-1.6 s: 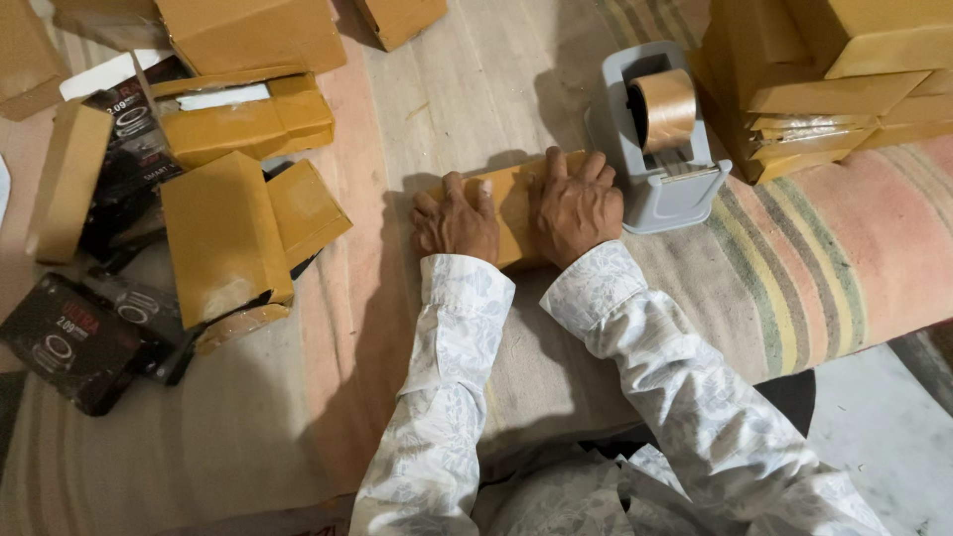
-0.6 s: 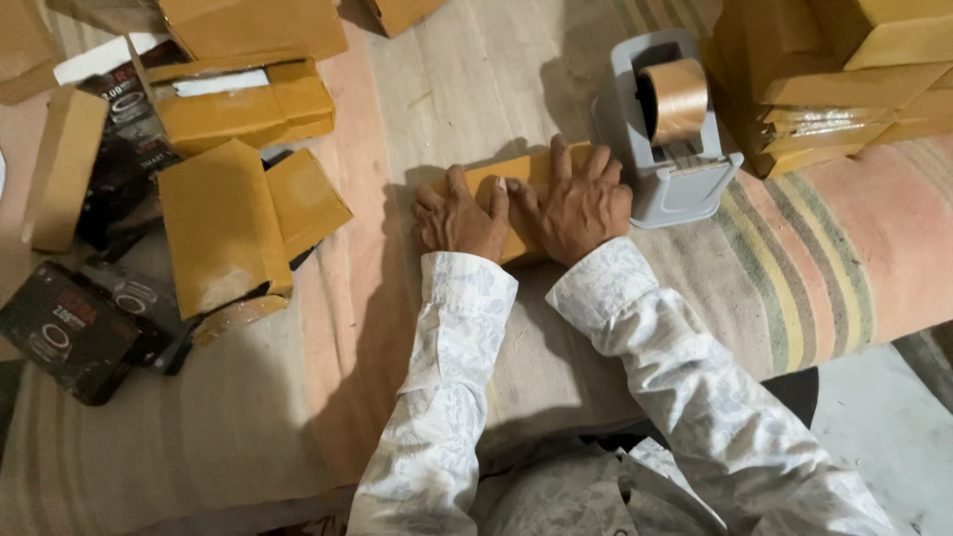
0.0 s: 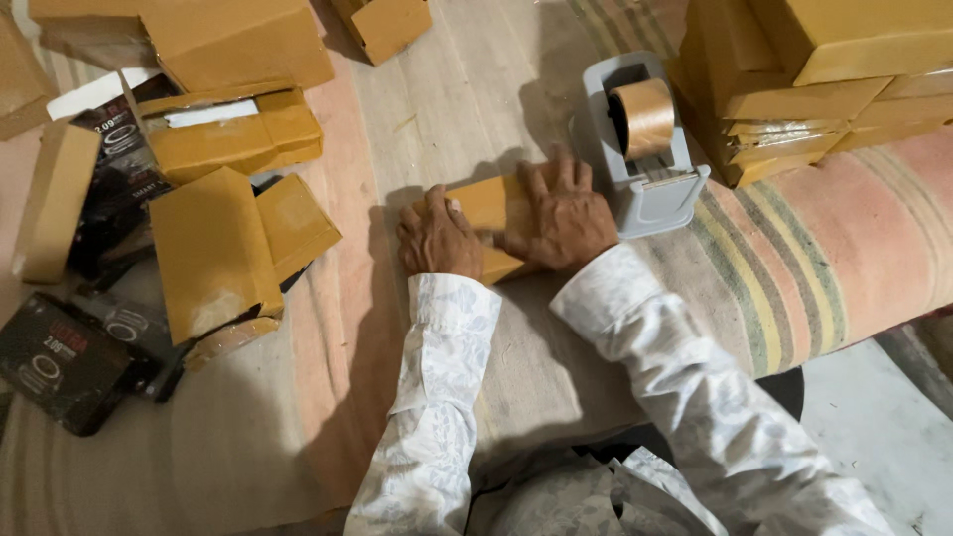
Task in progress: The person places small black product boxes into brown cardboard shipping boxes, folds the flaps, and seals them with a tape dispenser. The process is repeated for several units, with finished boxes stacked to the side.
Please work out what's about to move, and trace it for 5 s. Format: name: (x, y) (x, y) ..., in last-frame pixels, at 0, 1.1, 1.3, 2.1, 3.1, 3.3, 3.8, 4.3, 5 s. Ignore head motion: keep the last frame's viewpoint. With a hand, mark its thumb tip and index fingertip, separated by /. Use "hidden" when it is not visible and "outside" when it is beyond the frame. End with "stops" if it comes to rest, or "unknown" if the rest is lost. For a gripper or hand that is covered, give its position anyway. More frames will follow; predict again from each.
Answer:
sealed brown cardboard box: (499, 223) outside outside hidden hidden hidden hidden hidden hidden
brown cardboard box with torn end flap: (213, 256) (213, 256) (213, 256) (213, 256) (213, 256) (213, 256) (213, 256) (220, 248) (482, 174)
brown cardboard box with tape patch: (295, 225) (295, 225) (295, 225) (295, 225) (294, 225) (304, 227) (309, 229) (307, 233) (270, 235)
left hand: (454, 201)/(441, 186) (399, 239)/(404, 230) (399, 241)/(404, 233) (403, 231)/(408, 227) (319, 229)/(355, 227) (328, 233)/(346, 230) (322, 252)/(324, 233) (253, 299)/(263, 284) (301, 229)/(348, 230)
right hand: (495, 239)/(529, 162) (916, 149)/outside (937, 179)/outside unknown

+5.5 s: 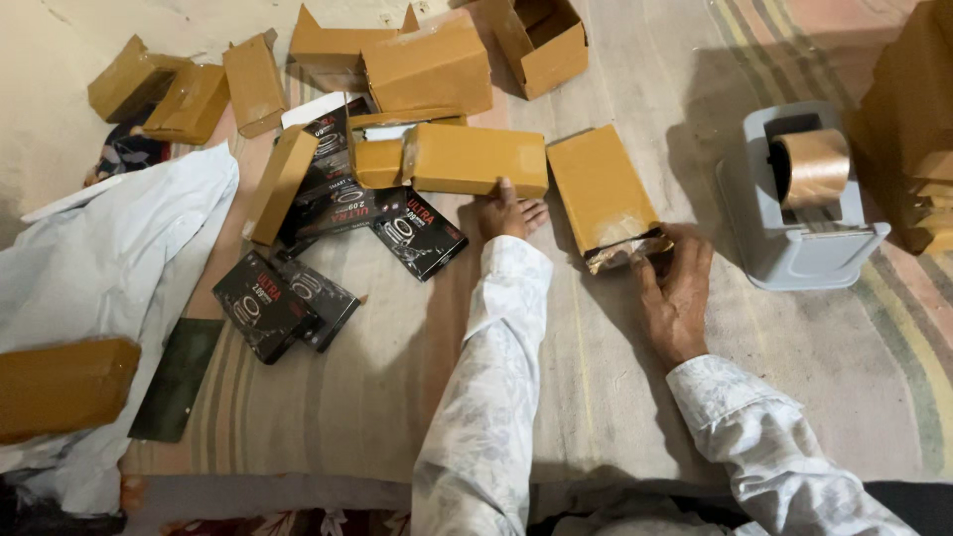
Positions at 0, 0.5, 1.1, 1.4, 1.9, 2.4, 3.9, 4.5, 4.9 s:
brown cardboard box with torn end flap: (603, 192) (609, 194) (622, 186) (622, 186) (621, 192) (611, 182) (582, 155) (693, 225) (709, 251)
brown cardboard box with tape patch: (476, 159) (454, 187) stops
black Ultra smartwatch box: (417, 232) (436, 236) (632, 323) (837, 337) outside outside outside (853, 392) (896, 365)
left hand: (507, 180)/(522, 195) (472, 253)/(435, 233) (557, 374)/(506, 298) (585, 270)/(595, 243) (628, 291)/(627, 282) (642, 248)/(658, 246) (636, 204)/(632, 202) (674, 111)/(660, 125) (698, 176)/(715, 172)
right hand: (640, 259)/(665, 231) (648, 257)/(674, 227) (662, 270)/(658, 238) (776, 286)/(775, 263) (949, 286)/outside (948, 306)/outside outside (839, 357)/(826, 307) (866, 324)/(824, 240)

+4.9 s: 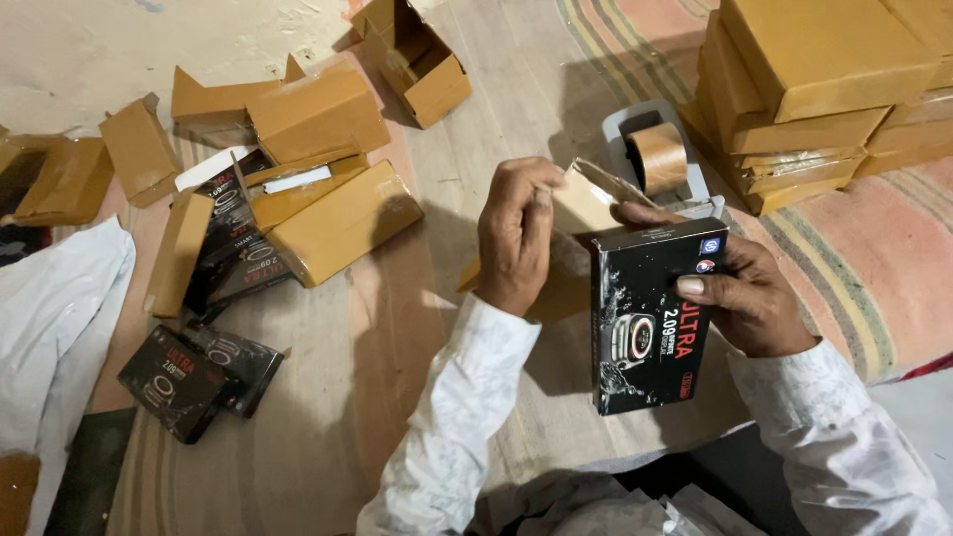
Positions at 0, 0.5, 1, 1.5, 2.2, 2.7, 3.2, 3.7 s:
brown cardboard box with torn end flap: (563, 250) (559, 291) (546, 283) (514, 272) (512, 275) (517, 274) (515, 261) (536, 214)
black Ultra smartwatch box: (655, 316) (722, 175) (673, 182) (520, 229) (524, 238) hidden hidden hidden
left hand: (538, 188)/(552, 183) (545, 229)/(573, 211) (509, 216)/(542, 186) (465, 203)/(484, 187) (475, 218)/(476, 211) (484, 216)/(491, 188) (525, 229)/(497, 209) (584, 241)/(542, 167)
right hand: (684, 289)/(648, 227) (803, 195)/(770, 161) (729, 203)/(757, 163) (537, 253)/(543, 198) (570, 248)/(586, 239) (566, 239)/(563, 217) (561, 276)/(543, 249) (616, 306)/(597, 267)

